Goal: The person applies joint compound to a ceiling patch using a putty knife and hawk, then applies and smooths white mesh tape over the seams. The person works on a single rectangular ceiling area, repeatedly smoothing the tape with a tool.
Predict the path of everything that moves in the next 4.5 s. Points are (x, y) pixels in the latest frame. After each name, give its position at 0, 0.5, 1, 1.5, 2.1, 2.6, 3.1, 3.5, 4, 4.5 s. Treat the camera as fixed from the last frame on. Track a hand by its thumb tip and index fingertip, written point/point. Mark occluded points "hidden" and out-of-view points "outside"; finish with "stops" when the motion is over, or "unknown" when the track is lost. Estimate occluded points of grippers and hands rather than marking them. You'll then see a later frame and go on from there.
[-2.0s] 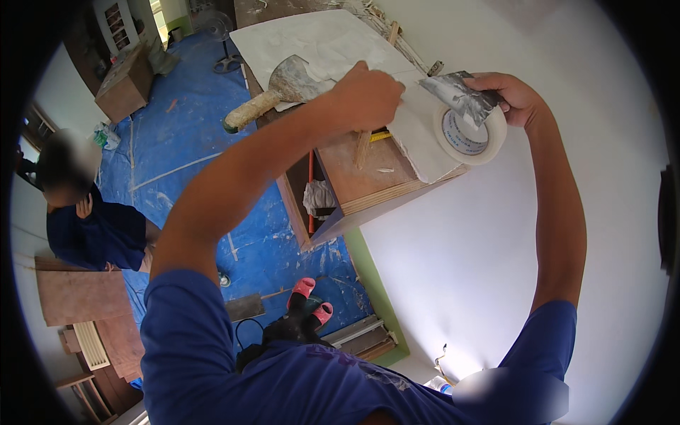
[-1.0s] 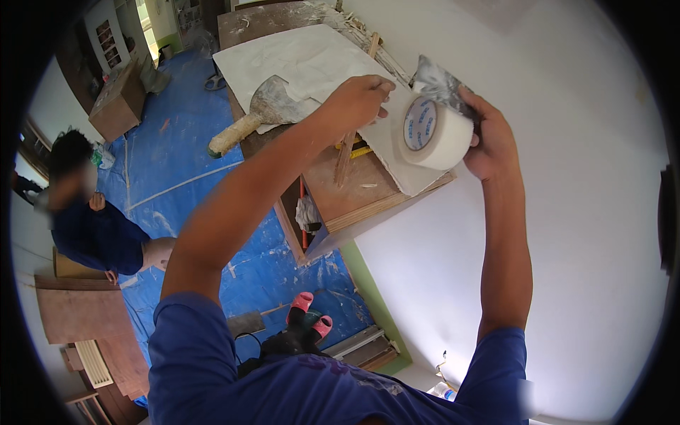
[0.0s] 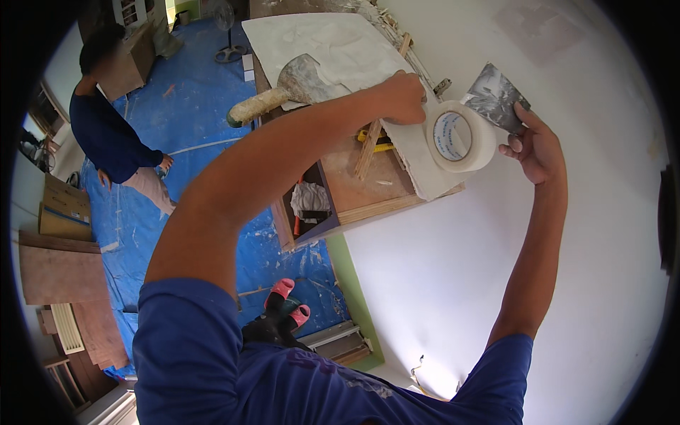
flat metal scraper blade: (495, 99) (485, 112) (487, 108) (448, 96) (465, 106) (456, 96) (479, 85) (457, 98) (466, 108) (451, 97)
left hand: (415, 114)/(418, 102) (439, 143)/(425, 96) (437, 148)/(420, 96) (434, 151)/(417, 100) (432, 153)/(415, 100) (436, 152)/(418, 98) (435, 152)/(419, 97) (435, 155)/(420, 102) stops
right hand: (517, 102)/(509, 111) (504, 123)/(490, 127) (493, 114)/(485, 101) (457, 107)/(450, 96) (464, 122)/(460, 107) (466, 103)/(462, 97) (488, 85)/(484, 77) (468, 107)/(460, 97) (470, 130)/(466, 115) (468, 103)/(462, 97)

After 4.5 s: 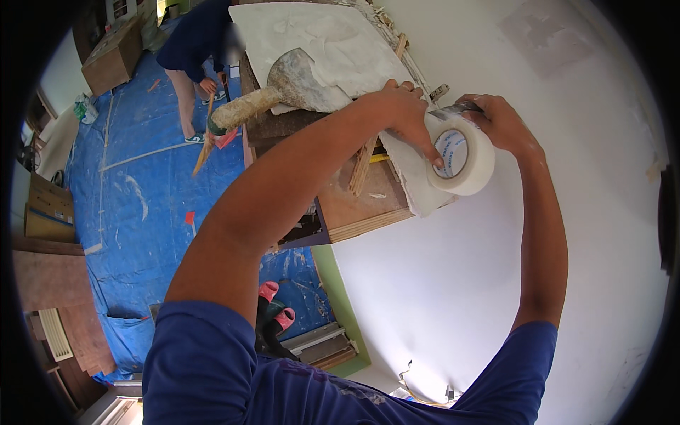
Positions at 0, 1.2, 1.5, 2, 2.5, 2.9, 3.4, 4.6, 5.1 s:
roll of white mesh tape: (460, 156) (465, 162) (448, 144) (463, 177) (444, 141) (423, 136) (560, 272) hidden hidden
flat metal scraper blade: (455, 108) (539, 155) (439, 206) (447, 219) (427, 187) (417, 124) (482, 176) stops
short strip of white mesh tape: hidden (435, 115) (432, 112) (427, 107) (462, 45) (438, 24) (574, 356) hidden hidden
left hand: (430, 171)/(417, 109) (434, 165)/(422, 107) (418, 144)/(427, 106) (418, 112)/(413, 97) (468, 34)/(463, 43) (425, 13)/(438, 10) (546, 328)/(568, 343) unknown
right hand: (469, 114)/(462, 107) (558, 162)/(545, 154) (451, 202)/(450, 186) (449, 215)/(454, 199) (427, 167)/(433, 145) (422, 108)/(444, 101) (580, 326)/(569, 308) unknown

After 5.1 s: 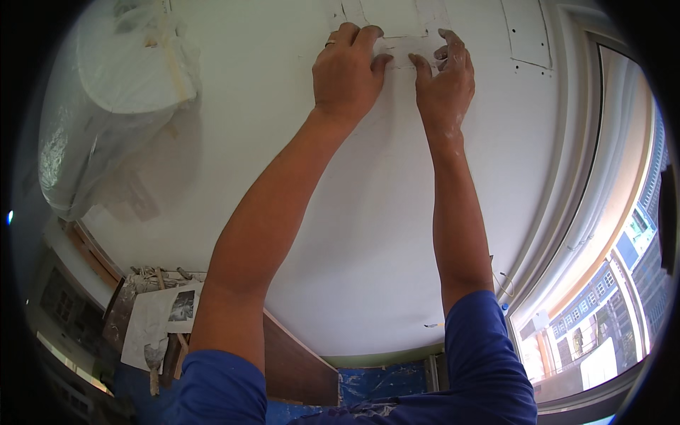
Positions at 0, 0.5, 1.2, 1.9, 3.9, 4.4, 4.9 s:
left hand: (384, 54)/(379, 34) (385, 63)/(395, 44) (419, 83)/(417, 48) (430, 77)/(422, 37) (389, 101)/(393, 50) (378, 140)/(381, 94) (276, 365)/(267, 349)
right hand: (420, 57)/(437, 35) (414, 59)/(410, 43) (441, 87)/(443, 73) (437, 97)/(439, 82) (431, 104)/(436, 86) (438, 98)/(441, 80) (416, 102)/(418, 88)

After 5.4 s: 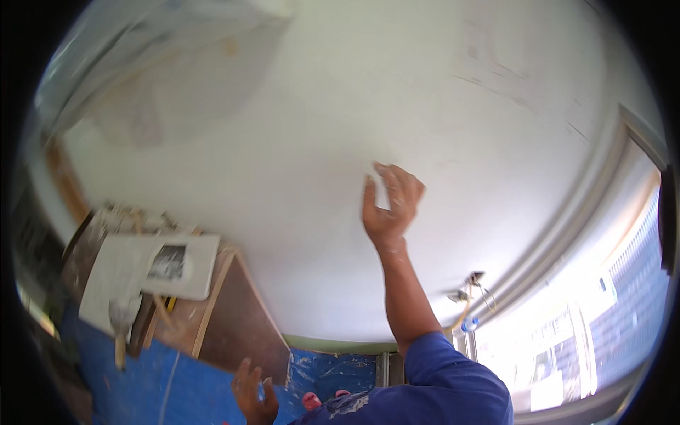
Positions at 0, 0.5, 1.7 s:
left hand: (265, 379)/(258, 372) (216, 325)/(210, 313) (251, 316)/(240, 305)
right hand: (372, 179)/(377, 166) (523, 112)/(535, 108) unknown

